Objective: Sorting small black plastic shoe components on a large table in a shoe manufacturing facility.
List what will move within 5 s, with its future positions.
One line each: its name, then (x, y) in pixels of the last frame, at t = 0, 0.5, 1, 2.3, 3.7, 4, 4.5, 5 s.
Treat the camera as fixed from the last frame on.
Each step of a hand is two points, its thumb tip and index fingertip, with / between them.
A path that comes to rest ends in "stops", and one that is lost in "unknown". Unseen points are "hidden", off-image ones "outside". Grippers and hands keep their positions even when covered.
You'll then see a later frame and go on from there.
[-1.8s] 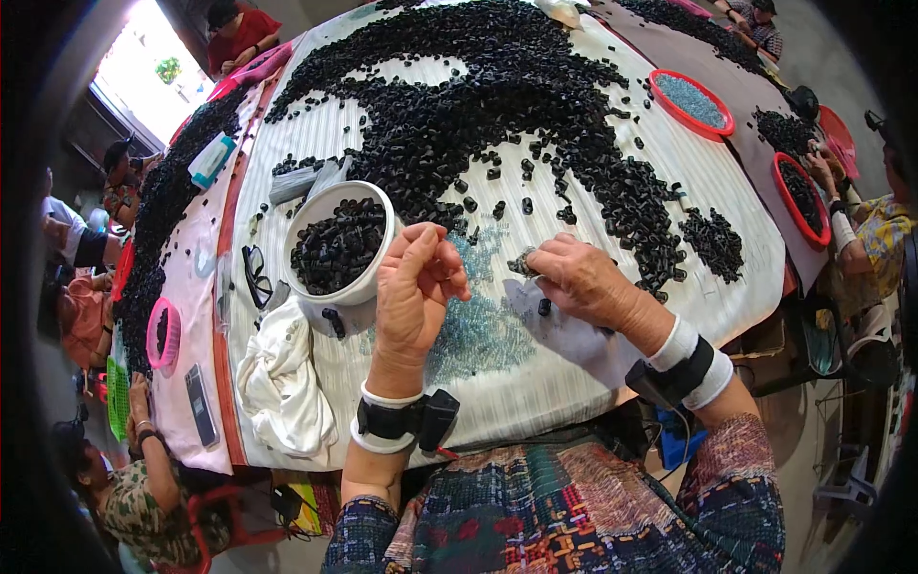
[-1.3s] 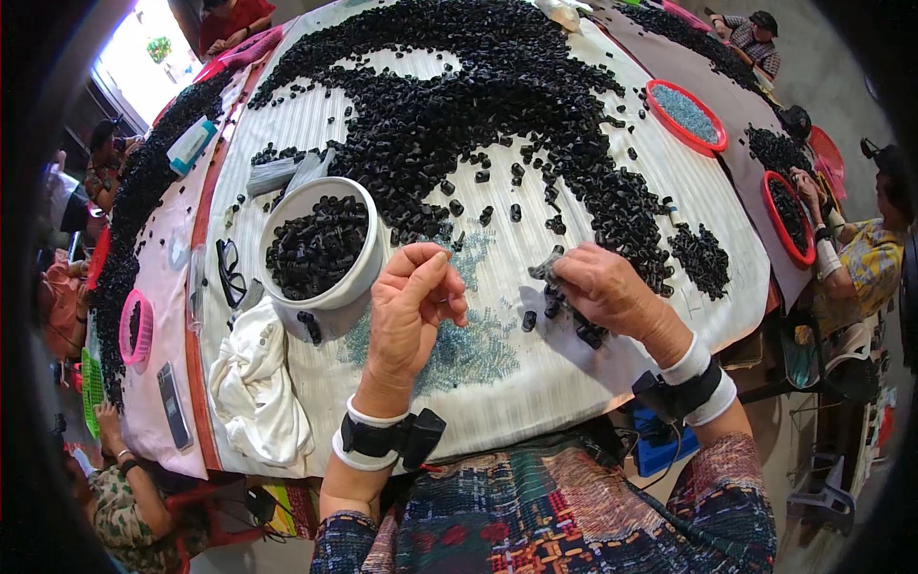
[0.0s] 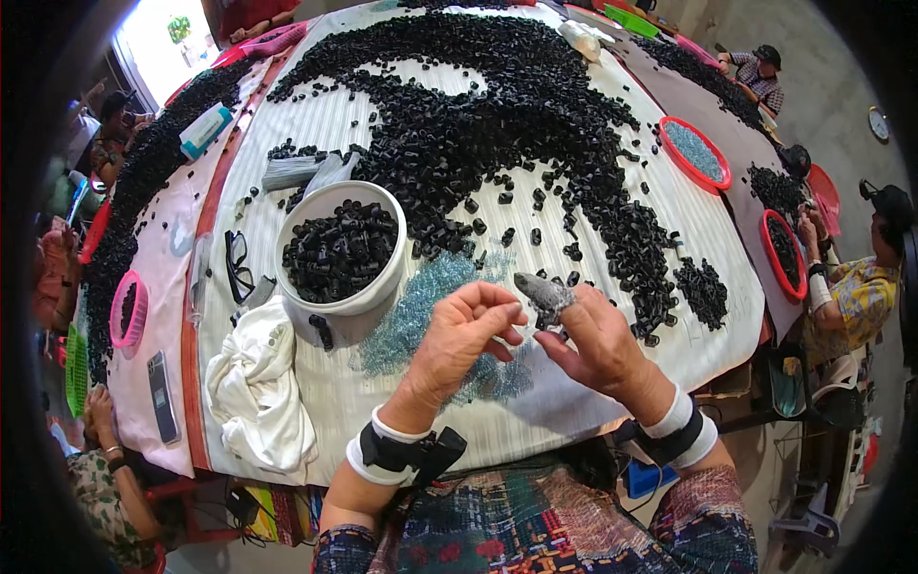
left hand: (510, 304)/(514, 301) (491, 286)/(494, 276) (492, 289)/(496, 277) (516, 304)/(518, 291) (507, 298)/(507, 286) (511, 300)/(511, 288) stops
right hand: (549, 338)/(550, 313) (545, 304)/(543, 269) (541, 308)/(533, 285) (543, 299)/(546, 288) (551, 264)/(550, 261) (547, 272)/(547, 267) (537, 283)/(545, 271) (538, 294)/(537, 284)

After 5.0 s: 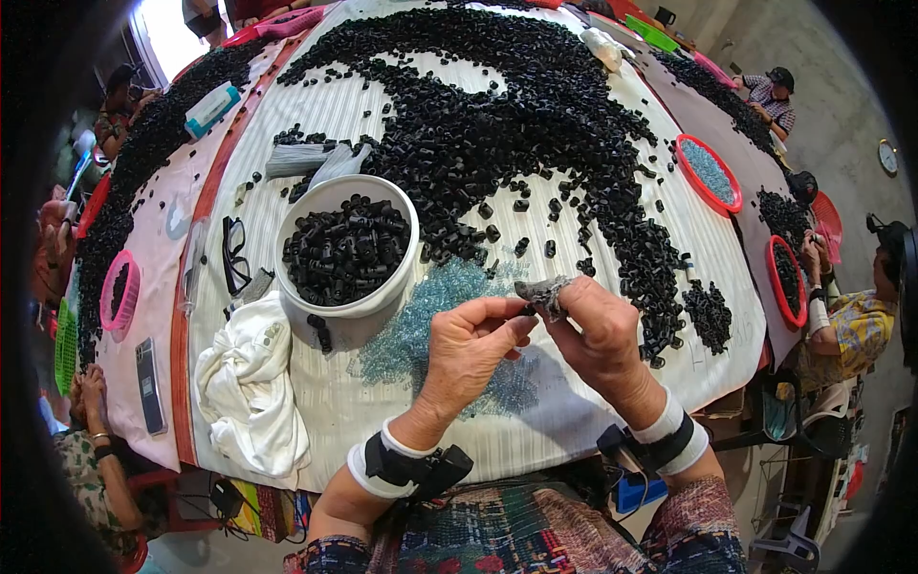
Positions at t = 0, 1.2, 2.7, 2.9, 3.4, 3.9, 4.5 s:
small black plastic cap: (528, 311) hidden (370, 227) hidden hidden hidden hidden
left hand: (527, 321)/(525, 306) (515, 320)/(521, 316) (354, 239)/(361, 237) (306, 238)/(331, 229) (508, 303)/(506, 292) (494, 297)/(495, 290) (507, 321)/(510, 315)
right hand: (552, 311)/(553, 301) (508, 344)/(534, 314) (599, 294)/(610, 282) (598, 298)/(599, 284) (565, 307)/(559, 292) (537, 331)/(534, 305) (522, 354)/(525, 325)

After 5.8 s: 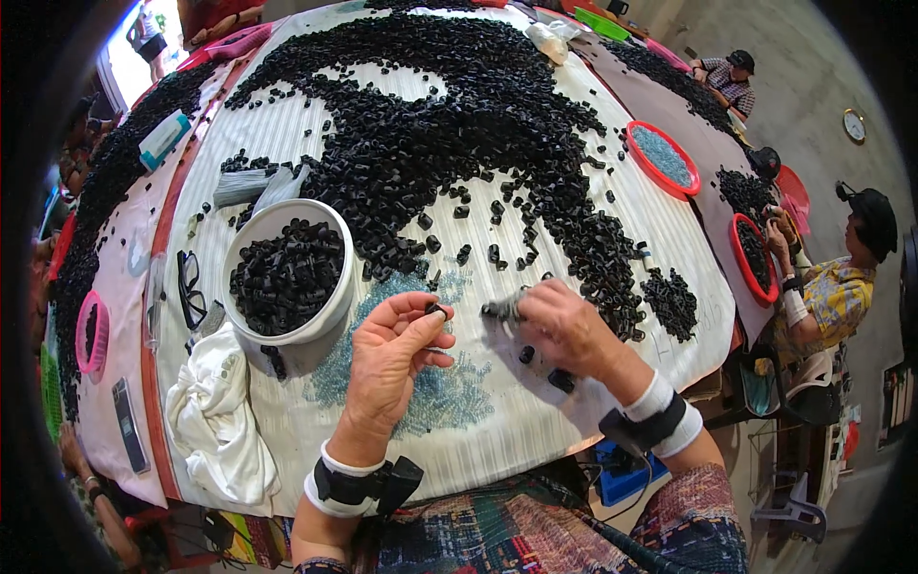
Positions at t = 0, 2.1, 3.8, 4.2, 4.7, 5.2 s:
right hand: (529, 325)/(526, 309) (579, 341)/(570, 325) (581, 287)/(582, 270) (545, 359)/(531, 337) (549, 402)/(541, 388) (539, 398)/(533, 381)

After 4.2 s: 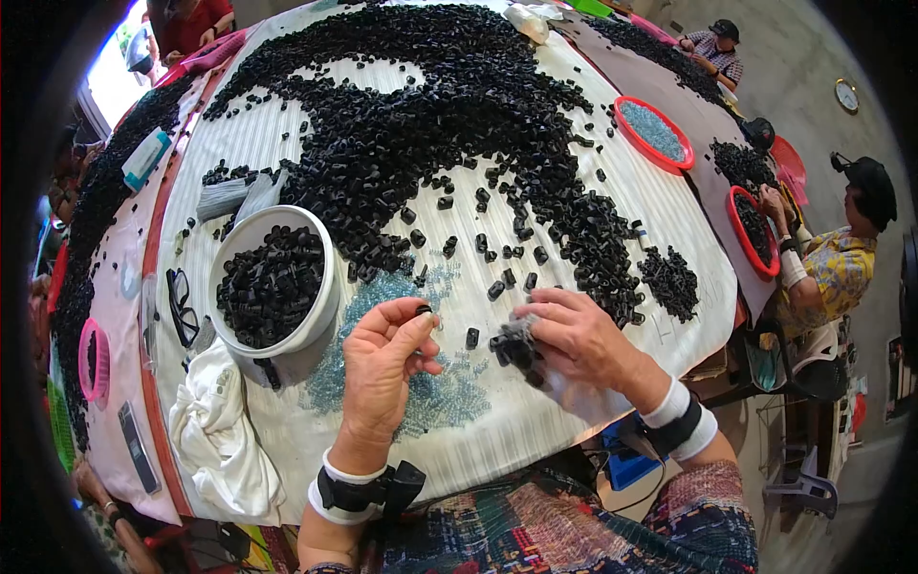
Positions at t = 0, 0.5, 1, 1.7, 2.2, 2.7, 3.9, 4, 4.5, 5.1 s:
small black plastic cap: (425, 310) (420, 309) (421, 308) (415, 296) (442, 313) (469, 335) (474, 330) stops
left hand: (422, 316)/(423, 304) (417, 315)/(420, 302) (420, 314)/(420, 300) (413, 305)/(413, 290) (441, 323)/(439, 305) (466, 343)/(466, 324) stops
right hand: (541, 349)/(525, 328) (547, 393)/(538, 379) (537, 390)/(529, 373) (538, 367)/(526, 355) (513, 359)/(511, 339) (493, 341)/(493, 324) (485, 315)/(485, 304) (484, 318)/(482, 304) (480, 327)/(487, 316) (502, 334)/(486, 306)

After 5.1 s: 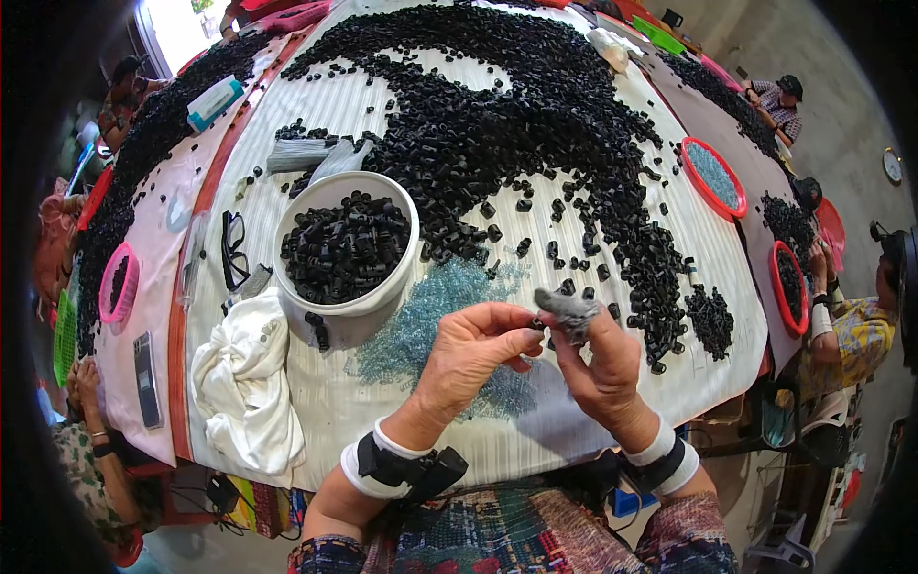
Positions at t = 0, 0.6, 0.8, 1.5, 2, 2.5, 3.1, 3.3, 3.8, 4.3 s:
right hand: (561, 335)/(555, 305) (615, 325)/(613, 311) (602, 325)/(601, 316) (599, 334)/(599, 322) (574, 318)/(578, 299) (555, 321)/(566, 311) (552, 339)/(557, 326) (544, 348)/(553, 325) (523, 353)/(547, 333) (544, 363)/(562, 349)

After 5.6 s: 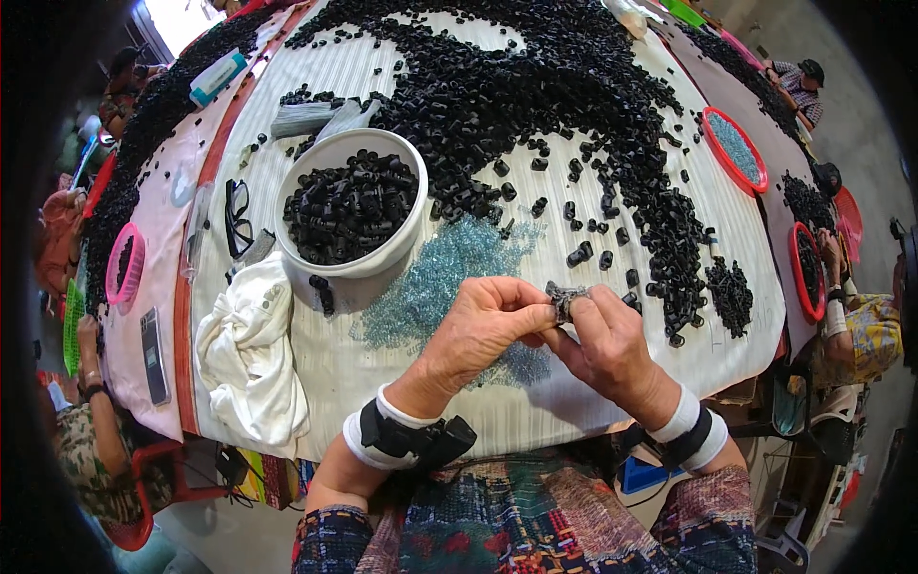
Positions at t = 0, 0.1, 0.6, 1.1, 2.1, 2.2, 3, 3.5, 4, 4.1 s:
small black plastic cap: hidden hidden hidden (568, 311) (568, 311) (568, 311) (561, 310) (557, 307) (552, 309) (553, 294)
left hand: (551, 310)/(552, 315) (547, 295)/(557, 301) (551, 299)/(566, 303) (542, 288)/(554, 282) (522, 276)/(528, 265) (516, 267)/(525, 251) (543, 300)/(540, 299) (544, 298)/(542, 293) stops
right hand: (545, 327)/(573, 319) (551, 315)/(581, 308) (431, 217)/(436, 164) (619, 274)/(621, 262) (571, 313)/(574, 287) (569, 325)/(566, 301) (567, 302)/(564, 282) (564, 304)/(570, 289) (561, 299)/(558, 278) (568, 297)/(568, 279)

